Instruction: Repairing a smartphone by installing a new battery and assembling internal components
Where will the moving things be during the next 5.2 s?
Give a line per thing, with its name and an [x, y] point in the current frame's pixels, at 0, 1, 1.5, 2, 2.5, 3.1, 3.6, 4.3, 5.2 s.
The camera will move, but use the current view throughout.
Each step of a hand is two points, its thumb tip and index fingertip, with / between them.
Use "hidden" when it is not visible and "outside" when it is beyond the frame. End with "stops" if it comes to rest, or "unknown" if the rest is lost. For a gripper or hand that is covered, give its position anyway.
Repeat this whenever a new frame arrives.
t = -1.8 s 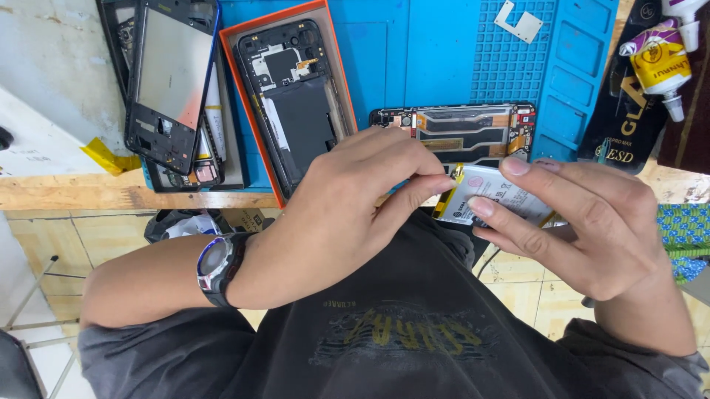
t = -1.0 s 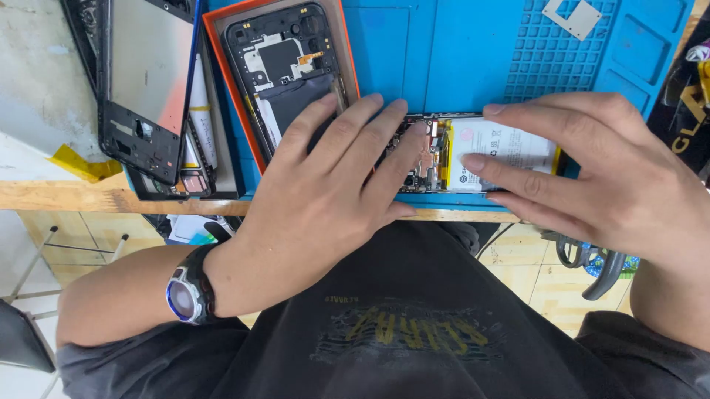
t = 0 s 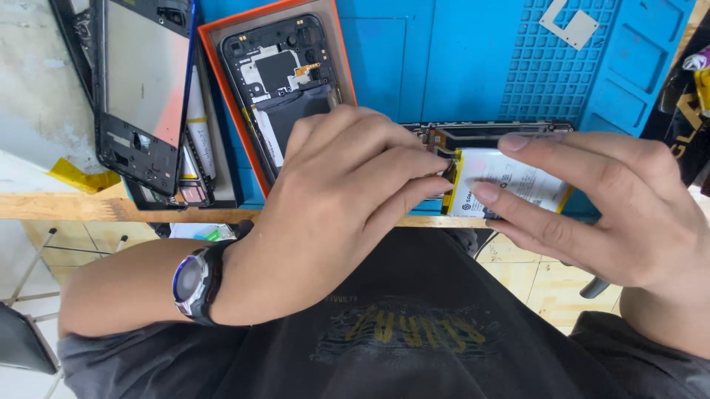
white phone battery with yellow edges: [510, 185] [510, 207] [505, 208] [499, 160] [491, 156] [492, 156] [493, 155] [487, 155] [485, 155]
left hand: [442, 188]/[439, 157] [455, 190]/[456, 192] [463, 183]/[461, 178] [428, 208]/[411, 126] [411, 164]/[419, 131] [415, 172]/[428, 126] [426, 184]/[428, 127] [427, 184]/[435, 133] [426, 173]/[432, 133]
right hand: [495, 213]/[483, 179] [501, 229]/[494, 202] [501, 230]/[490, 207] [488, 193]/[472, 157] [483, 188]/[459, 161] [476, 180]/[457, 160] [478, 185]/[458, 159] [478, 186]/[443, 141] [478, 187]/[448, 137]

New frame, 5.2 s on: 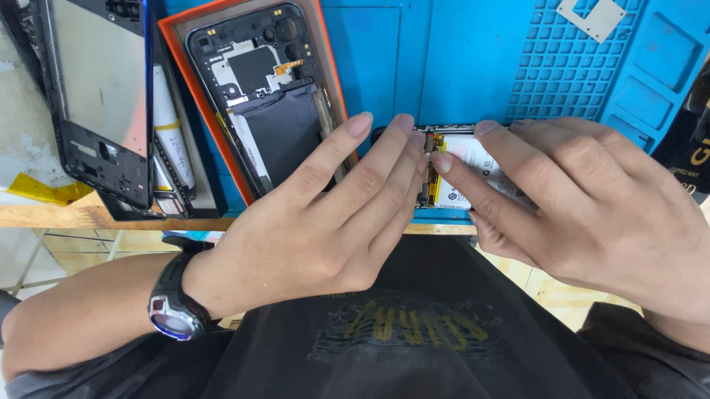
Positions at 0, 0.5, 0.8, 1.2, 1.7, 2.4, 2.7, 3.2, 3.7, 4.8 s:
smartphone body with screen and circuit board: [461, 166] [461, 166] [461, 166] [461, 166] [461, 166] [469, 170] [470, 171] [469, 174] [464, 180] [466, 191]
left hand: [416, 200]/[425, 149] [421, 210]/[430, 152] [423, 207]/[426, 142] [411, 207]/[407, 154] [410, 203]/[401, 162] [411, 216]/[416, 162] [415, 215]/[418, 165] [419, 224]/[424, 165] [411, 229]/[415, 174] [399, 228]/[416, 178]
right hand: [476, 207]/[443, 149] [473, 209]/[443, 152] [474, 218]/[452, 151] [481, 217]/[458, 169] [483, 209]/[456, 167] [486, 243]/[498, 193] [476, 244]/[492, 189] [459, 264]/[491, 190] [418, 266]/[438, 191] [410, 253]/[421, 186]

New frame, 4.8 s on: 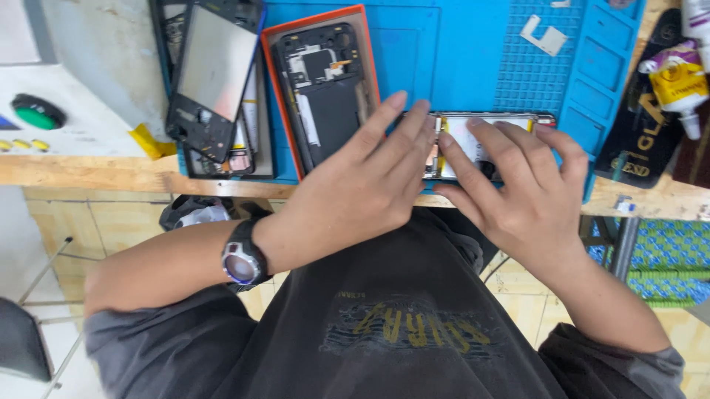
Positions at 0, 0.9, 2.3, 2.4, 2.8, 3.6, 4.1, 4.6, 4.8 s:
white phone battery with yellow edges: [484, 146] [474, 150] [470, 152] [469, 152] [469, 152] [469, 152] hidden hidden hidden
smartphone body with screen and circuit board: [473, 146] [453, 153] [406, 164] [406, 164] [468, 163] [473, 163] [470, 176] [474, 167] [475, 164]
black inner phone frame cover: [324, 94] [324, 94] [523, 126] [532, 121] [525, 106] [529, 129] [479, 144] stops
left hand: [424, 172]/[438, 134] [379, 356]/[413, 345] [438, 194]/[409, 120] [429, 194]/[417, 129] [391, 168]/[434, 92] [410, 166]/[433, 122] [413, 105]/[439, 58] [431, 140]/[446, 81] [430, 144]/[447, 85]
right hand: [433, 191]/[441, 141] [462, 189]/[460, 113] [521, 252]/[473, 122] [530, 240]/[510, 117] [520, 183]/[640, 102] [541, 214]/[611, 109] [486, 205]/[531, 127] [471, 203]/[509, 122] [475, 199]/[516, 103]

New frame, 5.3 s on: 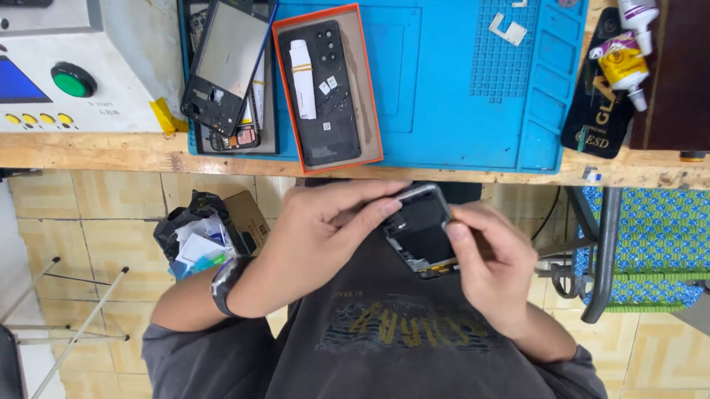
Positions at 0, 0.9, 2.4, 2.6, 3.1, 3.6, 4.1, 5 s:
smartphone body with screen and circuit board: [422, 227] [404, 265] [436, 243] [475, 233] [384, 250] [382, 262] [394, 264] [417, 247]
black inner phone frame cover: [423, 232] [402, 273] [439, 247] [478, 238] [385, 255] [382, 265] [394, 269] [416, 249]
left hand: [392, 206]/[405, 182] [391, 255]/[395, 253] [424, 251]/[434, 239] [450, 261]/[457, 239] [363, 242]/[364, 227] [380, 263]/[387, 251] [380, 256]/[387, 242] [401, 261]/[404, 243]
right hand: [454, 223]/[453, 210] [421, 260]/[421, 256] [485, 229]/[475, 225] [531, 224]/[520, 219] [424, 265]/[423, 248] [402, 274]/[395, 266] [415, 276]/[407, 253] [472, 240]/[467, 234]

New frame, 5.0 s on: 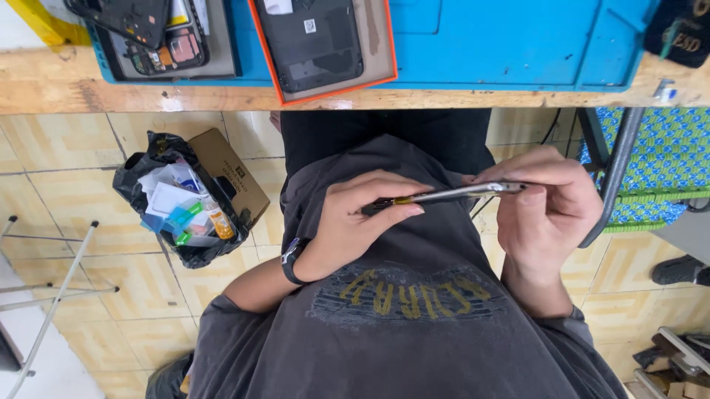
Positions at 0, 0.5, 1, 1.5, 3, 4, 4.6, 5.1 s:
smartphone body with screen and circuit board: [446, 195] [596, 81] [581, 64] [580, 61] [568, 42] [544, 41] [555, 34] [549, 16]
black inner phone frame cover: [446, 198] [596, 92] [571, 88] [569, 89] [557, 79] [531, 80] [543, 65] [542, 29]
small yellow tape strip: [402, 201] [451, 155] [529, 82] [533, 84] [532, 78] [510, 80] [519, 116] [539, 72]
left hand: [425, 214]/[429, 191] [555, 91]/[593, 71] [548, 113]/[573, 68] [547, 107]/[571, 72] [534, 72]/[540, 53] [487, 76]/[493, 62] [517, 120]/[500, 118] [217, 178]/[214, 189]
right hand: [528, 185]/[512, 175] [669, 99]/[661, 68] [612, 98]/[613, 73] [585, 95]/[582, 66] [553, 87]/[570, 47] [543, 83]/[562, 49] [567, 71]/[580, 35] [575, 43]/[584, 14]

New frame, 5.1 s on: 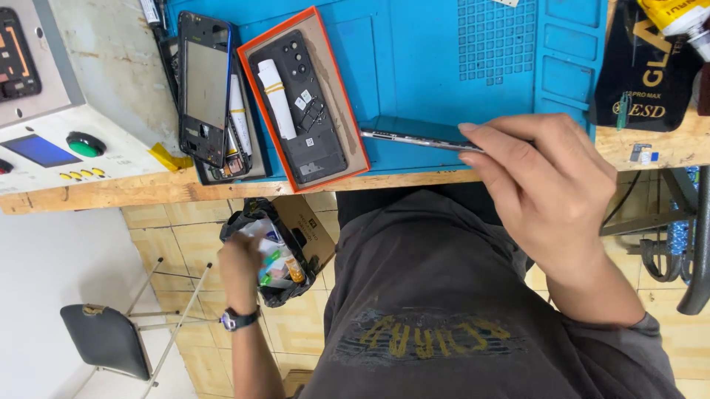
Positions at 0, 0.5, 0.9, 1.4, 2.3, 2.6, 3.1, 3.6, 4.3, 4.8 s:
smartphone body with screen and circuit board: [438, 134] [437, 129] [449, 134] [449, 126] [413, 129] [413, 127] [472, 115] [482, 228] [518, 121] [475, 145]
black inner phone frame cover: [436, 143] [434, 136] [447, 149] [447, 148] [412, 142] [414, 135] [474, 133] [484, 237] [523, 128] [481, 150]
small yellow tape strip: [438, 172] [435, 140] [432, 110] [437, 114] [406, 82] [392, 106] [433, 82] [474, 192] [458, 130] [428, 128]
left hand: [276, 236]/[275, 244] [305, 268]/[313, 271] [427, 174]/[429, 126] [420, 142]/[430, 128] [392, 147]/[395, 119] [364, 121]/[379, 119] [390, 140]/[414, 103] [433, 236]/[454, 218] [469, 184]/[464, 165] [429, 189]/[413, 158]
right hand: [463, 150]/[466, 130] [465, 135]/[469, 118] [462, 150]/[466, 129] [460, 146]/[462, 127] [444, 149]/[441, 126] [447, 138]/[445, 125] [563, 126]/[534, 111] [537, 259]/[503, 199] [636, 131]/[530, 40] [483, 162]/[508, 82]

